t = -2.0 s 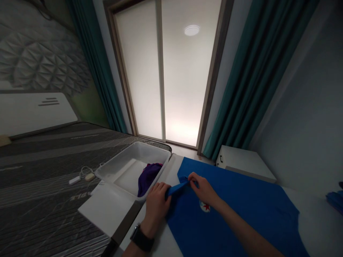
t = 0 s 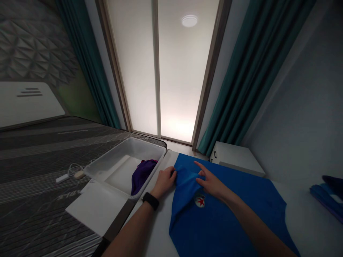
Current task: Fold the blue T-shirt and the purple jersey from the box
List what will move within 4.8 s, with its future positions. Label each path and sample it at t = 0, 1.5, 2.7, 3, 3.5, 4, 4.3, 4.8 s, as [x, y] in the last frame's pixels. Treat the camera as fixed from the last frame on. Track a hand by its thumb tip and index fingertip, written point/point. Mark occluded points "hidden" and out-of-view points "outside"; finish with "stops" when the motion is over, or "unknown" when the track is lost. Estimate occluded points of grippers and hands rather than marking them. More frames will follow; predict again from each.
left hand: [176, 172]/[177, 175] [173, 173]/[174, 172] [176, 180]/[178, 178] [189, 227]/[186, 211] [179, 242]/[191, 231] [176, 174]/[176, 171] [175, 172]/[175, 175] [172, 173]/[174, 174]
right hand: [196, 179]/[195, 162] [180, 175]/[177, 173] [197, 179]/[193, 170] [200, 180]/[198, 173] [203, 180]/[199, 172] [205, 183]/[201, 175] [205, 184]/[201, 177] [185, 169]/[182, 167]

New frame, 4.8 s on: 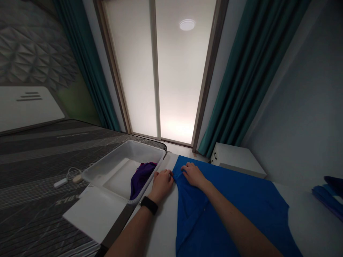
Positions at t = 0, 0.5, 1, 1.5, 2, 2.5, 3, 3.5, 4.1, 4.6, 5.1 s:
blue T-shirt: [226, 204] [226, 202] [226, 202] [227, 205] [226, 206] [227, 209] [227, 210] [228, 212] [232, 220] [236, 226] [235, 228]
left hand: [171, 176]/[173, 177] [171, 175]/[173, 177] [172, 174]/[172, 176] [172, 174]/[172, 177] [172, 174]/[173, 176] [179, 177]/[180, 172] [183, 183]/[184, 177] [183, 183]/[184, 178] [183, 204]/[182, 211] [181, 247]/[180, 248] [180, 255]/[183, 243]
right hand: [185, 172]/[181, 170] [183, 169]/[181, 167] [184, 172]/[180, 163] [198, 181]/[196, 173] [206, 180]/[203, 173] [209, 200]/[197, 194] [207, 225]/[191, 218] [191, 235]/[184, 233] [197, 228]/[189, 229] [198, 231]/[190, 230] [204, 247]/[192, 244]

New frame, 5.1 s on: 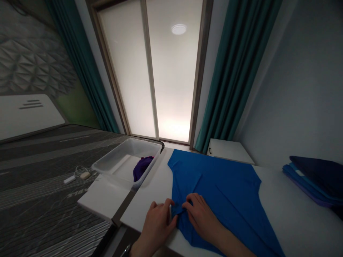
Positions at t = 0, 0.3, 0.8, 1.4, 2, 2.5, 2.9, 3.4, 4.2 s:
blue T-shirt: [215, 195] [215, 195] [214, 195] [213, 193] [211, 187] [211, 186] [211, 186] [212, 184] [212, 182]
left hand: [174, 217]/[176, 209] [171, 222]/[177, 220] [172, 202]/[176, 191] [170, 176]/[173, 171] [174, 166]/[174, 165] [174, 167]/[173, 166] [171, 165]/[173, 165] [167, 167]/[171, 164] [167, 167]/[171, 163]
right hand: [192, 210]/[183, 209] [191, 215]/[179, 211] [191, 226]/[178, 213] [192, 206]/[183, 198] [197, 185]/[190, 179] [195, 214]/[186, 198] [201, 187]/[197, 176] [182, 162]/[175, 161] [179, 164]/[174, 159]

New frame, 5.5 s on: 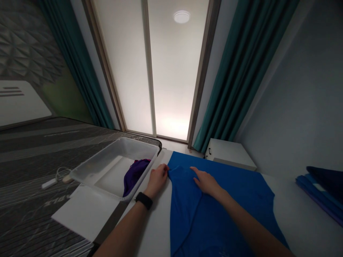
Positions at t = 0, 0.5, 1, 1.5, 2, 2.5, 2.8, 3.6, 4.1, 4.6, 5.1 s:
blue T-shirt: [218, 200] [218, 198] [218, 198] [218, 199] [218, 199] [219, 203] [219, 205] [219, 207] [220, 207] [220, 204] [217, 202]
left hand: [165, 171]/[169, 171] [168, 172]/[169, 171] [166, 171]/[167, 172] [168, 175]/[172, 168] [186, 198]/[184, 178] [186, 195]/[187, 187] [195, 228]/[191, 221] [169, 246]/[175, 246] [175, 246]/[173, 248] [172, 170]/[179, 164] [174, 167]/[177, 167]
right hand: [195, 178]/[190, 168] [175, 182]/[171, 172] [173, 181]/[175, 170] [178, 181]/[177, 169] [186, 181]/[185, 170] [213, 178]/[209, 175] [214, 180]/[210, 182] [213, 191]/[209, 189] [213, 193]/[207, 188] [190, 188]/[185, 179] [182, 194]/[180, 180]

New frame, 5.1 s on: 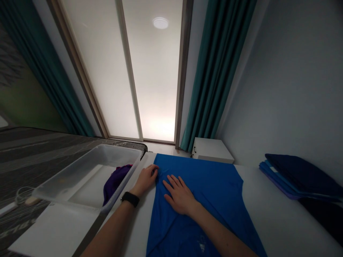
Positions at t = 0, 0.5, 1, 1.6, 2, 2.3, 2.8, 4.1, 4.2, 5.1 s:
left hand: [156, 170]/[160, 170] [150, 172]/[154, 171] [155, 172]/[154, 173] [151, 173]/[152, 175] [149, 173]/[150, 174] [149, 172]/[150, 173] [150, 172]/[150, 173] [149, 172]/[150, 173] [150, 171]/[150, 173] [154, 174]/[155, 174]
right hand: [164, 195]/[163, 181] [162, 196]/[160, 183] [184, 183]/[180, 176] [189, 183]/[189, 187] [191, 185]/[189, 186] [191, 190]/[186, 186] [172, 224]/[169, 223] [166, 234]/[162, 235] [170, 233]/[163, 233] [169, 189]/[160, 188]

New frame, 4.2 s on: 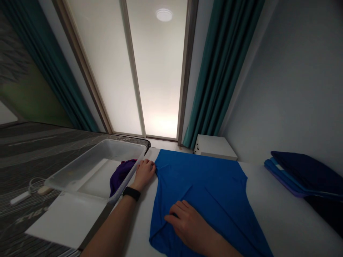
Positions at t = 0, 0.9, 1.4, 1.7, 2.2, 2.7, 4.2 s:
left hand: [154, 166]/[155, 167] [159, 168]/[159, 168] [158, 169]/[158, 170] [158, 169]/[158, 170] [159, 168]/[159, 167] [158, 221]/[157, 219] [153, 237]/[153, 236]
right hand: [174, 223]/[168, 223] [173, 183]/[165, 182] [169, 164]/[168, 165] [168, 163]/[166, 161] [173, 165]/[171, 161] [194, 179]/[194, 182] [193, 183]/[194, 187]

